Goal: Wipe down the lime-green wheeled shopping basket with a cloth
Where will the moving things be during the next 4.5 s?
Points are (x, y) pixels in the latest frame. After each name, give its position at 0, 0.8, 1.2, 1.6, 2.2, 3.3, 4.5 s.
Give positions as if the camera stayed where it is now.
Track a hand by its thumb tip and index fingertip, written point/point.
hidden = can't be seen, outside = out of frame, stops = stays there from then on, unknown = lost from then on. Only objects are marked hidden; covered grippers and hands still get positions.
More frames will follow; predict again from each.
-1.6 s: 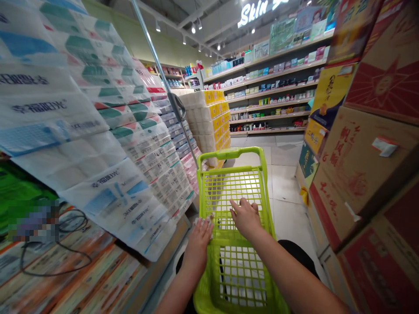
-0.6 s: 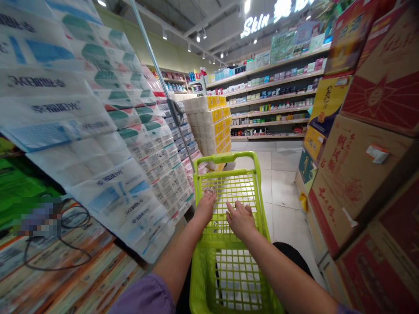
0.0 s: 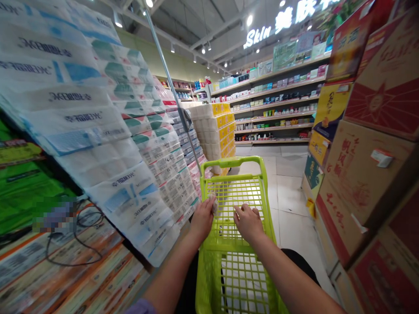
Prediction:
small greyish-white cloth: (213, 205) (222, 198) (222, 232) (210, 184) (217, 203) (220, 220) (212, 185)
left hand: (209, 213)/(216, 196) (218, 207)/(225, 199) (218, 246)/(227, 235) (207, 195)/(212, 184) (213, 215)/(219, 208) (213, 248)/(223, 222) (213, 197)/(216, 188)
right hand: (236, 213)/(234, 209) (236, 212)/(235, 214) (237, 215)/(236, 215) (231, 224)/(233, 213) (231, 223)/(236, 216) (240, 233)/(231, 204) (246, 230)/(230, 211)

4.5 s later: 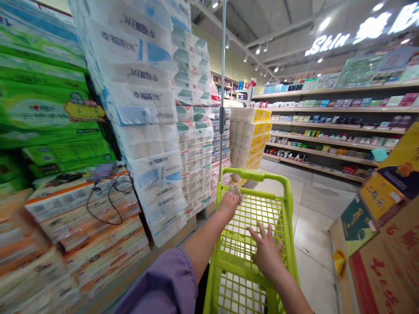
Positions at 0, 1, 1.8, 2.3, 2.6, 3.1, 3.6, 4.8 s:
small greyish-white cloth: (235, 193) (227, 184) (232, 247) (230, 187) (228, 198) (230, 243) (245, 189) hidden
left hand: (234, 205)/(239, 197) (228, 197)/(234, 187) (224, 272)/(235, 254) (230, 203)/(236, 195) (226, 216)/(232, 205) (218, 266)/(232, 249) (242, 198)/(249, 188) unknown

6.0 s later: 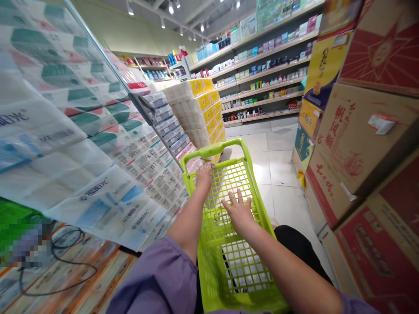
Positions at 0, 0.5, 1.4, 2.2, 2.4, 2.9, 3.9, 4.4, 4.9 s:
small greyish-white cloth: (206, 165) (208, 173) (220, 205) (222, 174) (231, 168) (231, 204) (247, 179) (255, 221) (240, 175)
left hand: (208, 175)/(214, 164) (205, 186)/(213, 176) (218, 245)/(224, 212) (218, 246)/(223, 216) (219, 243)/(224, 217) stops
right hand: (236, 220)/(222, 201) (234, 221)/(221, 201) (240, 221)/(225, 200) (228, 180)/(218, 176) (236, 173)/(226, 168) (239, 218)/(224, 214) (253, 189)/(243, 182) (269, 238)/(252, 226) (248, 180)/(236, 173)

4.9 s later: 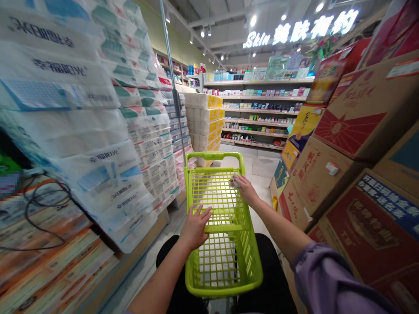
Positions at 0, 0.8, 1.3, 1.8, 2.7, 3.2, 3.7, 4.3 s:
small greyish-white cloth: (234, 181) (194, 175) (197, 197) (212, 177) (237, 169) (237, 195) (235, 185) (233, 174)
right hand: (240, 186)/(232, 178) (196, 184)/(188, 178) (202, 209)/(193, 206) (214, 184)/(205, 180) (240, 178)/(233, 167) (246, 211)/(231, 199) unknown

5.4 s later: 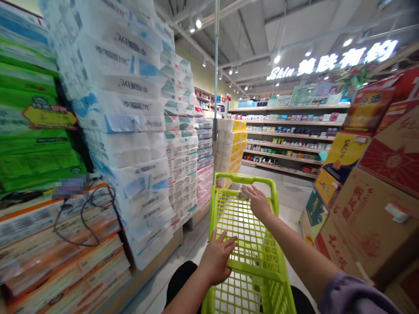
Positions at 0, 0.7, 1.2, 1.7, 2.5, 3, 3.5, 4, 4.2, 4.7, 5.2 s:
small greyish-white cloth: (246, 191) (245, 204) (249, 248) (241, 199) (234, 217) (252, 253) (239, 184) (236, 204) (243, 228) (259, 250) (269, 192)
left hand: (230, 270)/(240, 246) (231, 270)/(241, 245) (230, 271)/(243, 245) (232, 273)/(238, 236) (229, 267)/(234, 238) (229, 269)/(239, 243) (230, 269)/(237, 245) (229, 269)/(238, 244) (228, 268)/(239, 245) (231, 271)/(238, 246) (225, 208)/(220, 195)
right hand: (256, 204)/(243, 192) (252, 219)/(238, 206) (261, 272)/(241, 256) (254, 206)/(242, 195) (243, 232)/(229, 224) (266, 271)/(249, 263) (246, 192)/(238, 181) (245, 219)/(231, 210) (254, 242)/(237, 232) (277, 270)/(253, 254) (275, 207)/(266, 192)

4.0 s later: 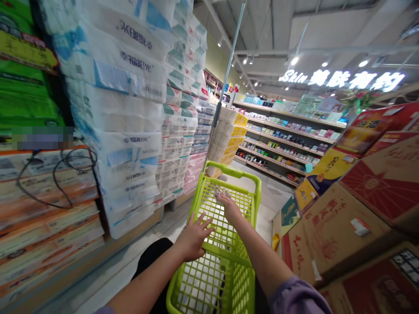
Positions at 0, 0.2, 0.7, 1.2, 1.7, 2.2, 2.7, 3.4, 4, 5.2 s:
small greyish-white cloth: (221, 194) (223, 217) (233, 239) (254, 189) (248, 189) (234, 183) (240, 180) (232, 181) (227, 180) (213, 173)
left hand: (203, 251)/(215, 231) (202, 251)/(216, 232) (204, 253)/(215, 233) (209, 196)/(207, 183) (209, 192)/(206, 179) (208, 191)/(205, 181) (216, 181)/(215, 177) (215, 186)/(213, 178) (215, 186)/(213, 177) (217, 183)/(220, 176)
right hand: (227, 209)/(215, 199) (230, 231)/(217, 220) (245, 258)/(228, 242) (257, 203)/(252, 189) (252, 200)/(247, 188) (234, 183)/(231, 182) (239, 184)/(239, 179) (231, 185)/(229, 179) (230, 186)/(228, 179) (231, 188)/(232, 182)

